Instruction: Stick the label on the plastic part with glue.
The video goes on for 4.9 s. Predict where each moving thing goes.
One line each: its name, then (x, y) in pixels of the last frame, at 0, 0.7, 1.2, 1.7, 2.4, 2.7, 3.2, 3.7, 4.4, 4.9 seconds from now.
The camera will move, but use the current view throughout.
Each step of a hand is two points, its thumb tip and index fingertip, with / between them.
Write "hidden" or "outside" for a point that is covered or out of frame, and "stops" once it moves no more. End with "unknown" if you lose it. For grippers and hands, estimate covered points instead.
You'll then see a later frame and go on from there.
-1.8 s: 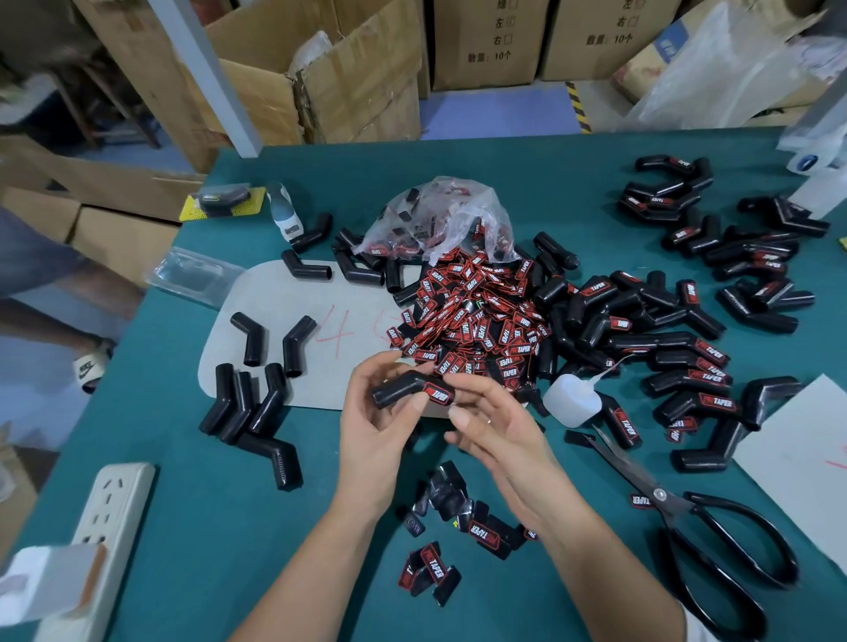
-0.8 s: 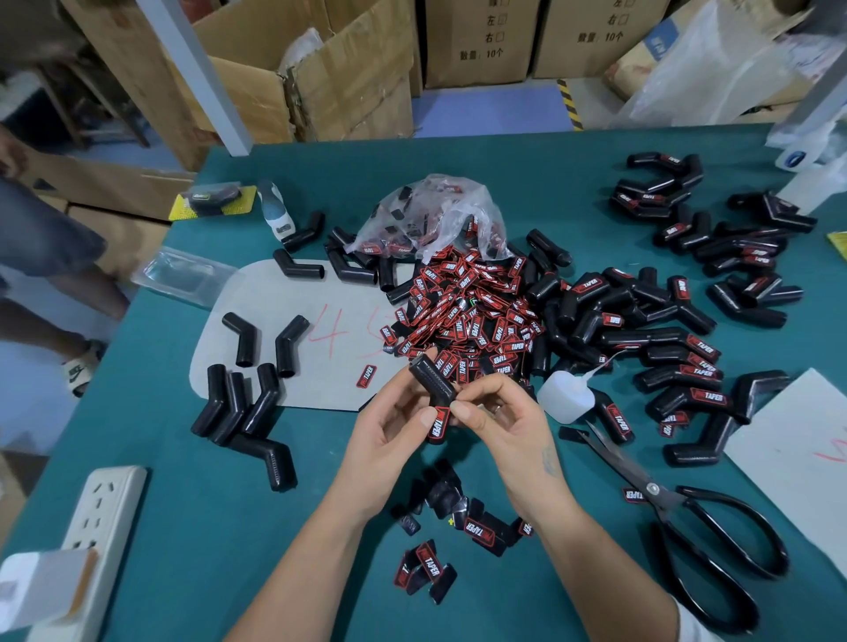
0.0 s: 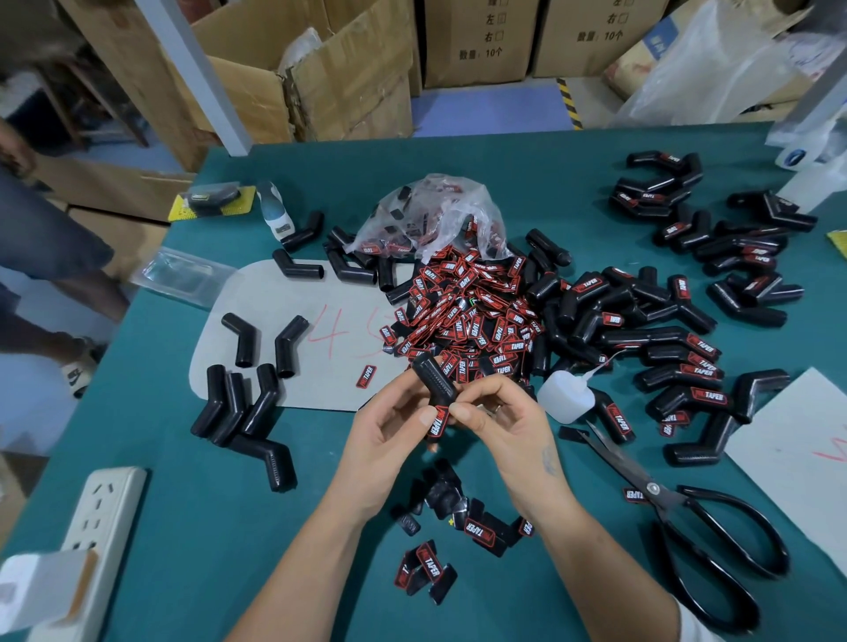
black angled plastic part with red label: (438, 388) (437, 388) (432, 394) (436, 398) (438, 399) (436, 396) (434, 398) (412, 386) (420, 403) (422, 402)
left hand: (431, 400)/(436, 366) (431, 403)/(436, 365) (439, 410)/(437, 384) (442, 413)/(442, 384) (447, 413)/(444, 385) (445, 415)/(442, 391) (445, 416)/(440, 390) (417, 389)/(410, 368) (422, 398)/(432, 385) (426, 401)/(434, 385)
right hand: (453, 406)/(458, 404) (454, 402)/(456, 399) (445, 412)/(454, 394) (447, 415)/(452, 398) (446, 420)/(453, 406) (449, 418)/(450, 404) (448, 417)/(449, 404) (438, 414)/(436, 390) (452, 401)/(452, 378) (454, 401)/(449, 381)

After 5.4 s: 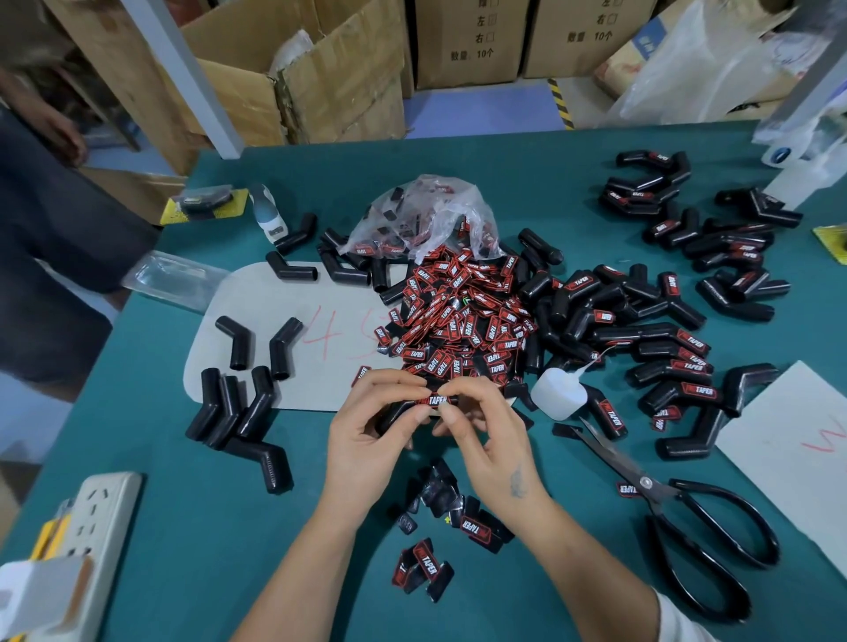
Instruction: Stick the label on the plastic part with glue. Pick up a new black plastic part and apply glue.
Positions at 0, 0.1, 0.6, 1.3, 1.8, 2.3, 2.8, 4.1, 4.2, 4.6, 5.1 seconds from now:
black angled plastic part with red label: (414, 402) (413, 402) (412, 400) (432, 424) (440, 439) (453, 442) (439, 393) (420, 378) (414, 375) (413, 372) (420, 376)
left hand: (422, 398)/(423, 387) (420, 399)/(423, 388) (416, 398)/(423, 385) (432, 408)/(434, 406) (440, 414)/(432, 418) (446, 420)/(441, 390) (423, 395)/(428, 395) (404, 388)/(412, 389) (399, 386)/(406, 387) (397, 389)/(405, 389) (406, 391)/(419, 387)
right hand: (446, 401)/(440, 385) (444, 401)/(440, 381) (442, 400)/(437, 378) (454, 392)/(439, 384) (455, 391)/(434, 387) (453, 393)/(440, 380) (449, 405)/(444, 391) (549, 407)/(552, 380) (554, 406)/(551, 380) (530, 417)/(556, 391) (542, 416)/(552, 393)

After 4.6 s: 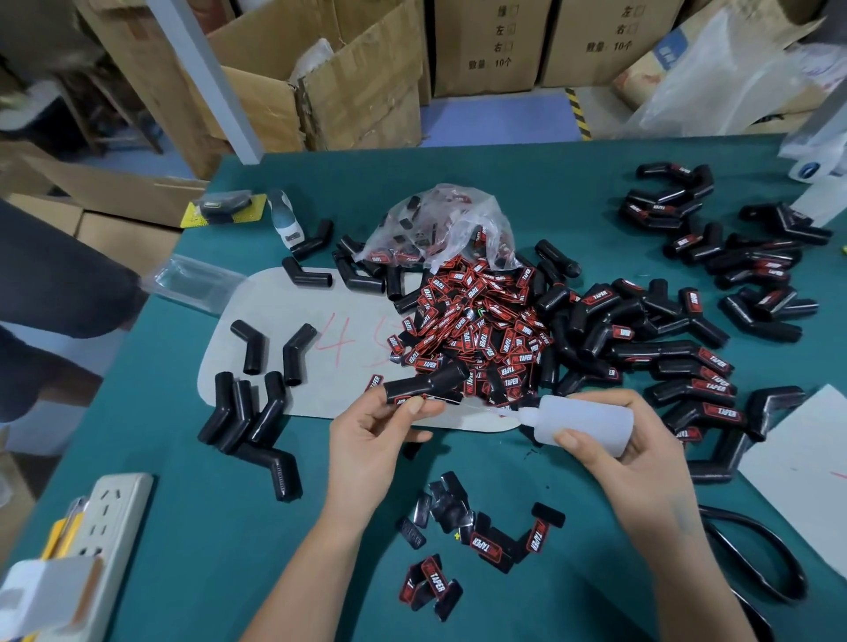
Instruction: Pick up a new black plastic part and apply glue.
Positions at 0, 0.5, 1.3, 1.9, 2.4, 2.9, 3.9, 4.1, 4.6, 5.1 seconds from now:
black angled plastic part with red label: (426, 384) (433, 388) (437, 391) (438, 391) (438, 392) (439, 392) (433, 389) (434, 387) (435, 390) (444, 394)
white glue bottle: (581, 424) (578, 426) (578, 428) (579, 429) (580, 429) (580, 429) (604, 414) (604, 409) (573, 408) (564, 417)
left hand: (410, 400)/(417, 401) (419, 403)/(432, 400) (422, 408)/(425, 413) (421, 411)/(425, 419) (424, 409)/(432, 417) (423, 411)/(432, 419) (415, 403)/(435, 401) (414, 402)/(430, 398) (421, 402)/(428, 402) (429, 406)/(441, 397)
right hand: (546, 436)/(573, 410) (559, 435)/(569, 412) (557, 434)/(568, 412) (557, 435)/(568, 414) (559, 433)/(570, 413) (558, 434)/(570, 413) (590, 422)/(597, 401) (592, 412)/(599, 394) (562, 418)/(569, 383) (549, 426)/(564, 408)

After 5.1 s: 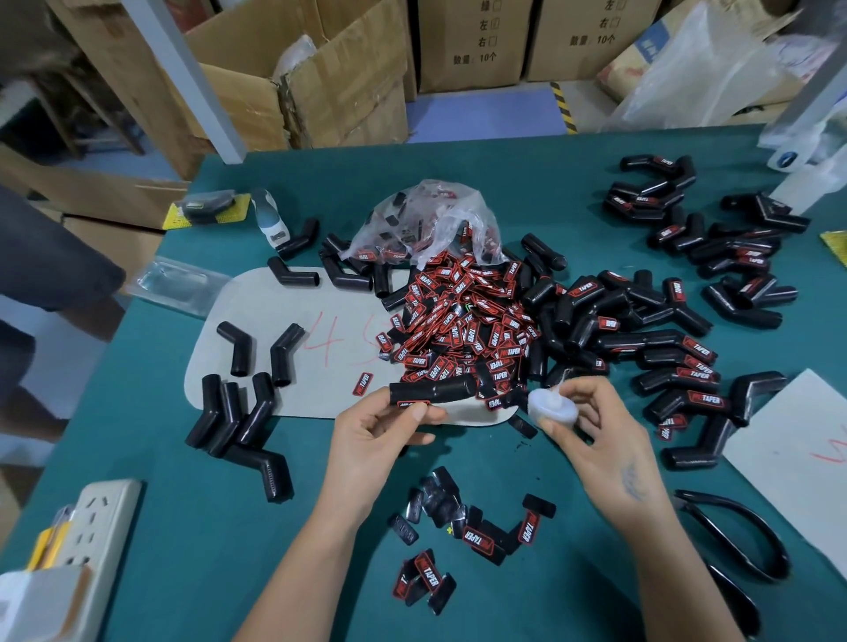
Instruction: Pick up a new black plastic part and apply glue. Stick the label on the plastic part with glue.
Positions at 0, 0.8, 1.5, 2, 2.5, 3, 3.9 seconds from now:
black angled plastic part with red label: (433, 390) (438, 394) (444, 400) (445, 404) (450, 407) stops
left hand: (418, 402)/(430, 394) (422, 405)/(432, 396) (431, 411)/(438, 404) (432, 418)/(442, 413) (434, 419)/(445, 414) (431, 422)/(451, 416) (428, 420)/(455, 420)
right hand: (538, 418)/(552, 400) (550, 419)/(565, 400) (581, 418)/(587, 400) (447, 416)/(449, 373) (448, 418)/(453, 387) stops

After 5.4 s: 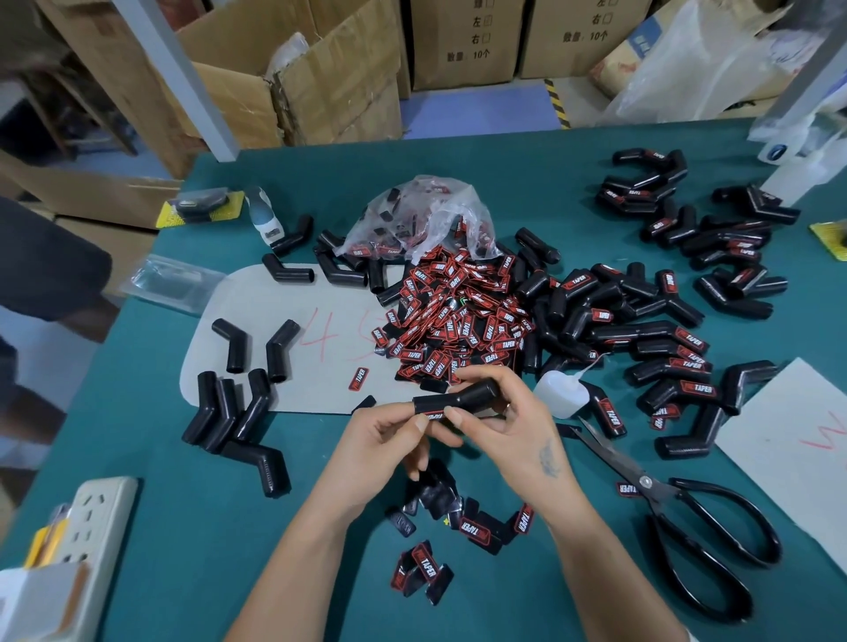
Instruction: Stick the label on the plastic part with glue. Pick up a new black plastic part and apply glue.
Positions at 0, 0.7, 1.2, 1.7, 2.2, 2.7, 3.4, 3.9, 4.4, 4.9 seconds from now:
black angled plastic part with red label: (457, 400) (458, 403) (439, 403) (440, 406) (438, 408) (437, 369) (647, 313) stops
white glue bottle: (560, 393) (560, 393) (560, 393) (560, 393) (560, 393) (560, 393) (560, 393) (545, 395) (554, 393) (528, 397)
black angled plastic part: (278, 348) (278, 348) (278, 348) (278, 348) (278, 348) (278, 348) (372, 345) (440, 400) (418, 427) (411, 438)
left hand: (422, 416)/(447, 430) (429, 410)/(433, 450) (427, 410)/(425, 421) (401, 389)/(414, 422) (413, 396)/(416, 420) (353, 372)/(360, 355) (357, 372)/(367, 356) (422, 396)/(426, 385) (407, 390)/(415, 372) (411, 396)/(427, 392)
right hand: (449, 409)/(457, 375) (449, 410)/(457, 372) (446, 408)/(445, 382) (463, 392)/(446, 396) (454, 402)/(443, 400) (458, 382)/(445, 371) (558, 409)/(593, 361) (539, 388)/(542, 347) (553, 397)/(547, 375) (509, 411)/(537, 385)

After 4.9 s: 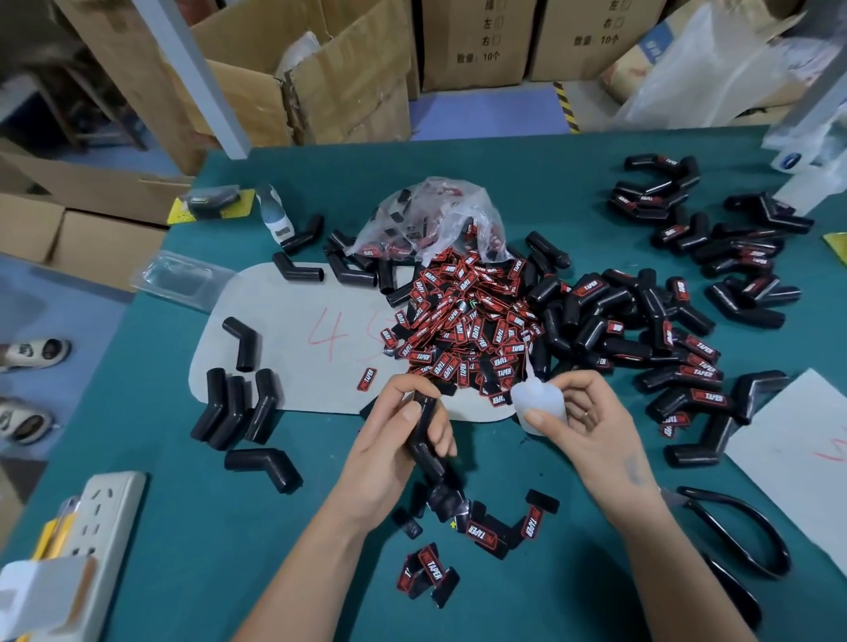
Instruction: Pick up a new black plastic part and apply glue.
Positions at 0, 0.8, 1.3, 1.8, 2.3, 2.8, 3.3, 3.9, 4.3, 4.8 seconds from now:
white glue bottle: (539, 402) (572, 394) stops
black angled plastic part: (422, 441) (496, 470) (485, 471) (448, 445) (396, 425) (405, 432) (400, 430) stops
black-handled scissors: (708, 527) (708, 527) (672, 509) (628, 532) (500, 435) (499, 442) stops
left hand: (421, 399)/(437, 395) (494, 468)/(507, 413) (490, 477)/(495, 409) (437, 432)/(465, 390) (386, 415)/(413, 366) (402, 428)/(425, 373) (386, 417)/(423, 372) (378, 404)/(422, 378) (382, 407)/(417, 377) (383, 414)/(417, 377)
right hand: (519, 416)/(548, 390) (550, 399)/(576, 382) (710, 593)/(699, 510) (634, 588)/(632, 503) (496, 471)/(508, 417) (500, 484)/(507, 423) (505, 478)/(506, 418) (516, 481)/(508, 412) (513, 461)/(509, 414) (501, 473)/(501, 414)

